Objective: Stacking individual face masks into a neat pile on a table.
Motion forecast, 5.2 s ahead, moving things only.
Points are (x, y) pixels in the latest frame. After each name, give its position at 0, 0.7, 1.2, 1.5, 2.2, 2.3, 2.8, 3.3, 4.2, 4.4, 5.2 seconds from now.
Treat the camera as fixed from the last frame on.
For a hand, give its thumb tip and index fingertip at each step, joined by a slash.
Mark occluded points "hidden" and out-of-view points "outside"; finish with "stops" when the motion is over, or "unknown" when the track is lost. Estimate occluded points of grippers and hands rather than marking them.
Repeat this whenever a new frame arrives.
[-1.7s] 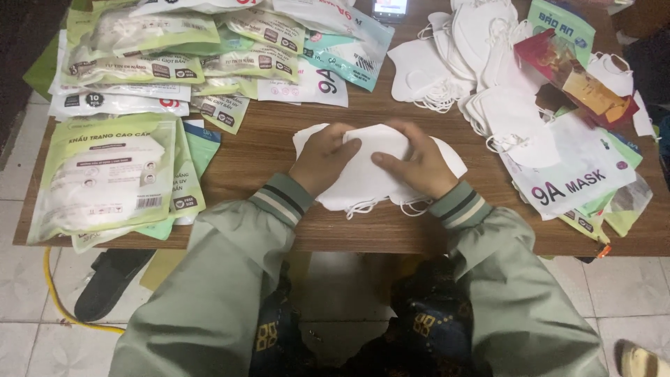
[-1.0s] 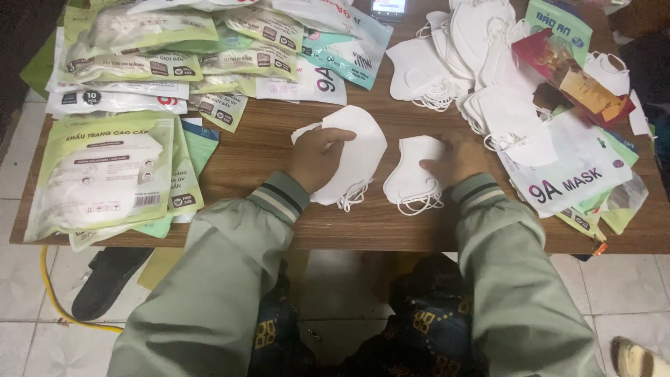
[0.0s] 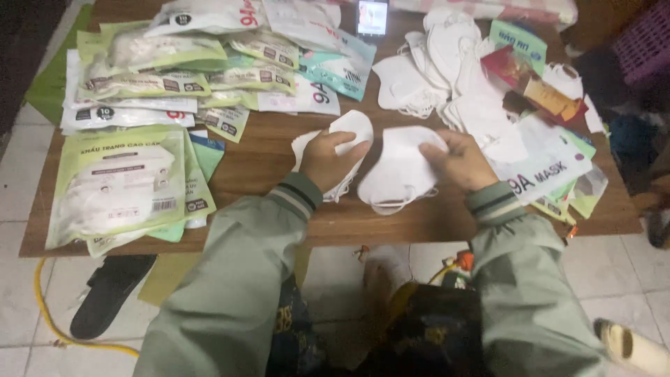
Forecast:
stack of white face masks: (337, 154) (349, 144) (351, 148) (347, 159) (368, 149) (360, 145) (344, 149) (340, 156) (291, 99) (295, 101) (341, 144)
small pile of white face masks: (396, 191) (396, 191) (396, 191) (396, 191) hidden hidden hidden hidden (340, 122) (352, 125) (449, 86)
white folded face mask: (402, 165) (354, 141) hidden hidden hidden hidden hidden hidden hidden hidden hidden
white folded face mask: hidden (412, 148) (421, 157) (440, 139) (377, 148) hidden hidden hidden hidden hidden hidden
white folded face mask: hidden hidden hidden hidden (423, 162) (423, 162) (412, 159) (397, 142) (302, 89) hidden hidden
left hand: (370, 144)/(353, 138) (339, 121)/(334, 127) (333, 130)/(333, 135) (329, 147)/(324, 148) (356, 133)/(350, 136) (351, 131)/(345, 135) (325, 134)/(328, 138) (335, 138)/(333, 142) (280, 107)/(279, 101) (281, 107)/(280, 101) (325, 130)/(324, 134)
right hand: (421, 151)/(420, 147) (429, 140)/(439, 124) (441, 144)/(440, 140) (457, 131)/(470, 113) (427, 137)/(435, 132) (437, 141)/(451, 133) (418, 154)/(428, 145) (404, 131)/(413, 130) (308, 186)/(307, 174) (330, 177)/(333, 171) (405, 161)/(432, 129)

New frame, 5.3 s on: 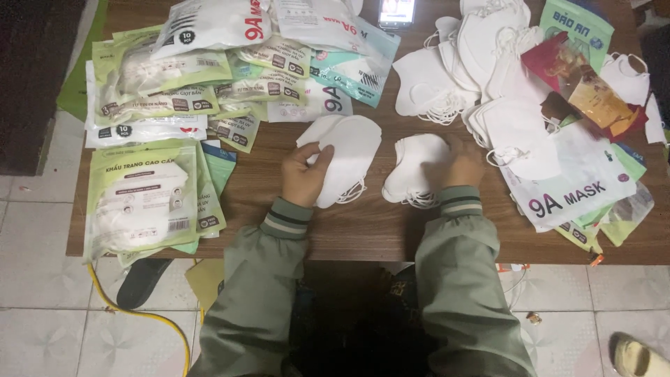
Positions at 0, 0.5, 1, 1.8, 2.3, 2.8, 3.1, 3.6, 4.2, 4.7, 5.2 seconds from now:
stack of white face masks: (343, 157) (342, 159) (352, 171) (353, 173) (344, 167) (347, 175) (353, 175) (354, 180) (349, 173) stops
white folded face mask: (417, 164) (382, 181) (364, 178) (359, 175) hidden hidden hidden hidden hidden hidden hidden
white folded face mask: hidden hidden hidden (418, 164) (416, 155) (364, 174) (361, 175) hidden hidden hidden hidden
white folded face mask: hidden hidden hidden hidden hidden hidden hidden (419, 164) (422, 153) (367, 175) (357, 171)
left hand: (327, 146)/(326, 146) (339, 155)/(339, 155) (344, 159)/(345, 160) (341, 157)/(342, 162) (336, 152)/(330, 154) (341, 155)/(342, 159) (341, 157)/(342, 160) (346, 162)/(346, 163) (339, 154)/(325, 148) (350, 150)/(350, 147) (349, 158)/(339, 125)
right hand: (425, 163)/(447, 139) (402, 164)/(405, 155) (395, 156)/(401, 149) (429, 163)/(449, 151) (440, 147)/(456, 129) (382, 166)/(392, 140) (395, 158)/(407, 133) (426, 162)/(456, 140) (441, 143)/(455, 130) (378, 170)/(387, 141) (364, 163)/(378, 136)

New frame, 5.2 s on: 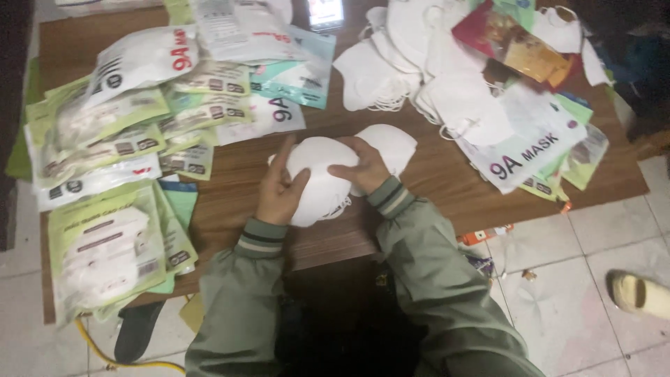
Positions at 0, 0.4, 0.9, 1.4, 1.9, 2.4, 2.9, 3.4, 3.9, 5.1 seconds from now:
stack of white face masks: (317, 180) (308, 174) (304, 175) (305, 172) (304, 170) (309, 174) (317, 178) (314, 178) (300, 177) (302, 172)
white folded face mask: hidden (380, 162) (380, 162) (380, 162) (370, 171) (359, 179) (325, 180) hidden hidden hidden
white folded face mask: hidden hidden hidden hidden hidden hidden (373, 168) (374, 168) (355, 181) (308, 171)
left hand: (306, 168)/(291, 137) (293, 167)/(297, 153) (292, 161)/(295, 150) (294, 159)/(295, 149) (292, 159)/(294, 150) (313, 160)/(306, 155) (298, 160)/(303, 159) (291, 163)/(293, 160) (290, 163)/(285, 160) (268, 154)/(276, 155)
right hand: (326, 169)/(337, 140) (389, 146)/(403, 124) (392, 154)/(414, 127) (400, 147)/(406, 137) (388, 158)/(392, 145) (372, 149)/(371, 145) (383, 153)/(398, 135) (399, 143)/(401, 139) (369, 145)/(370, 142) (392, 144)/(396, 138)

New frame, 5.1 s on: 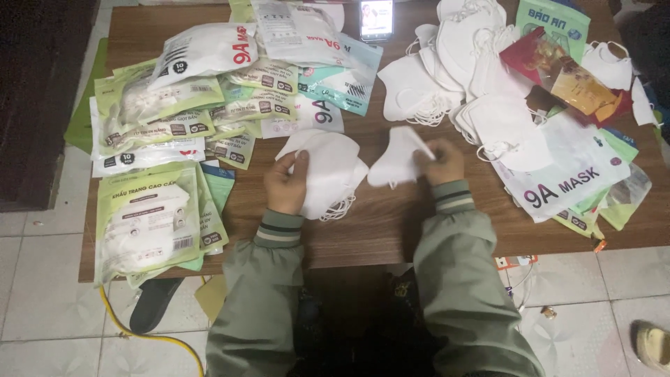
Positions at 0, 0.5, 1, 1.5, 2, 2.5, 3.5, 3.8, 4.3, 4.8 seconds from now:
stack of white face masks: (328, 173) (334, 183) (313, 163) (278, 144) (281, 139) (297, 142) (334, 171) (333, 169) (330, 171) (335, 176)
small pile of white face masks: hidden hidden hidden (287, 186) (257, 191) (287, 196) (365, 163) stops
white folded face mask: (399, 158) (346, 189) (319, 162) hidden hidden hidden hidden hidden hidden hidden
white folded face mask: hidden hidden hidden hidden hidden hidden (400, 166) (401, 167) (357, 180) (343, 180)
left hand: (297, 152)/(304, 153) (320, 160)/(322, 162) (295, 148)/(293, 145) (244, 137)/(252, 136) (250, 136)/(261, 138) (266, 135)/(280, 145) (313, 151)/(318, 155) (315, 150)/(320, 153) (324, 157)/(330, 158) (327, 156)/(322, 159)
right hand: (418, 155)/(422, 149) (363, 178)/(366, 157) (358, 160)/(366, 144) (318, 203)/(324, 184) (342, 181)/(354, 172) (356, 181)/(354, 166) (401, 162)/(424, 134) (419, 148)/(427, 138) (377, 156)/(378, 149) (396, 150)/(405, 139)

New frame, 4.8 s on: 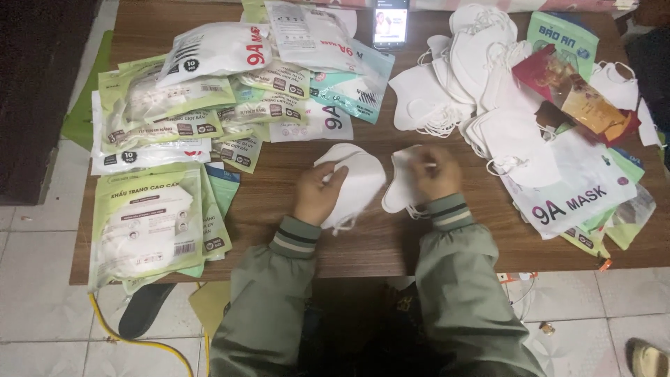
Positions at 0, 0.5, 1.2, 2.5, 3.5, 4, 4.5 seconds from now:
stack of white face masks: (349, 184) (353, 189) (343, 182) (358, 196) (345, 188) (353, 190) (356, 191)
white folded face mask: (408, 177) (408, 177) (372, 187) (364, 197) hidden hidden hidden
white folded face mask: hidden hidden hidden (415, 175) (390, 200) (362, 194) (367, 193)
left hand: (343, 164)/(335, 166) (342, 169)/(344, 171) (340, 167)/(343, 168) (354, 169)/(352, 163) (336, 163)/(341, 161) (341, 160)/(346, 161) (359, 182)/(367, 168)
right hand: (410, 161)/(419, 150) (423, 175)/(445, 152) (396, 166)/(398, 160) (441, 164)/(445, 160) (406, 172)/(408, 166) (387, 168)/(390, 168) (390, 165)/(392, 164)

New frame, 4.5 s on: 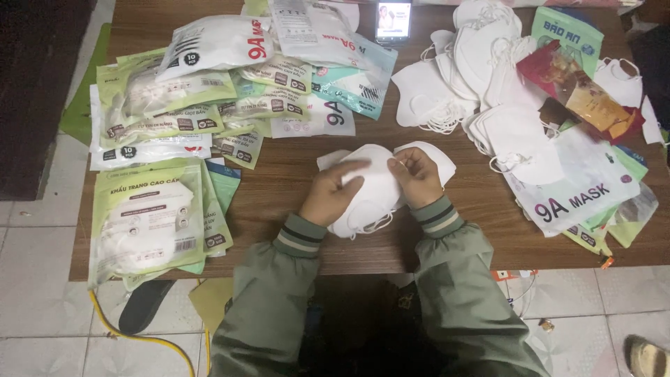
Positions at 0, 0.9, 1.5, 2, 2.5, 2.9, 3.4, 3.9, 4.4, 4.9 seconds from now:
stack of white face masks: (358, 186) (352, 183) (345, 189) (354, 182) (348, 180) (344, 181) (350, 186) (311, 146) (321, 173) (343, 187)
small pile of white face masks: (430, 168) (430, 168) (430, 168) hidden hidden hidden hidden (368, 199) (450, 176) (448, 194)
white folded face mask: hidden (415, 169) (379, 180) (361, 178) hidden hidden hidden hidden hidden hidden
white folded face mask: hidden hidden hidden (415, 175) (419, 165) (377, 180) (355, 183) hidden hidden hidden
left hand: (361, 177)/(369, 163) (340, 168)/(351, 160) (365, 169)/(359, 167) (338, 160)/(342, 163) (335, 158)/(330, 158) (342, 158)/(339, 160) (340, 170)/(340, 160) (285, 144)/(286, 135) (303, 157)/(306, 153) (328, 171)/(326, 165)
right hand: (392, 160)/(394, 159) (437, 159)/(443, 152) (395, 161)/(408, 145) (430, 168)/(448, 151) (433, 155)/(440, 149) (391, 162)/(398, 146) (387, 159)/(400, 145) (328, 208)/(332, 188) (427, 179)/(427, 160) (446, 162)/(465, 131)

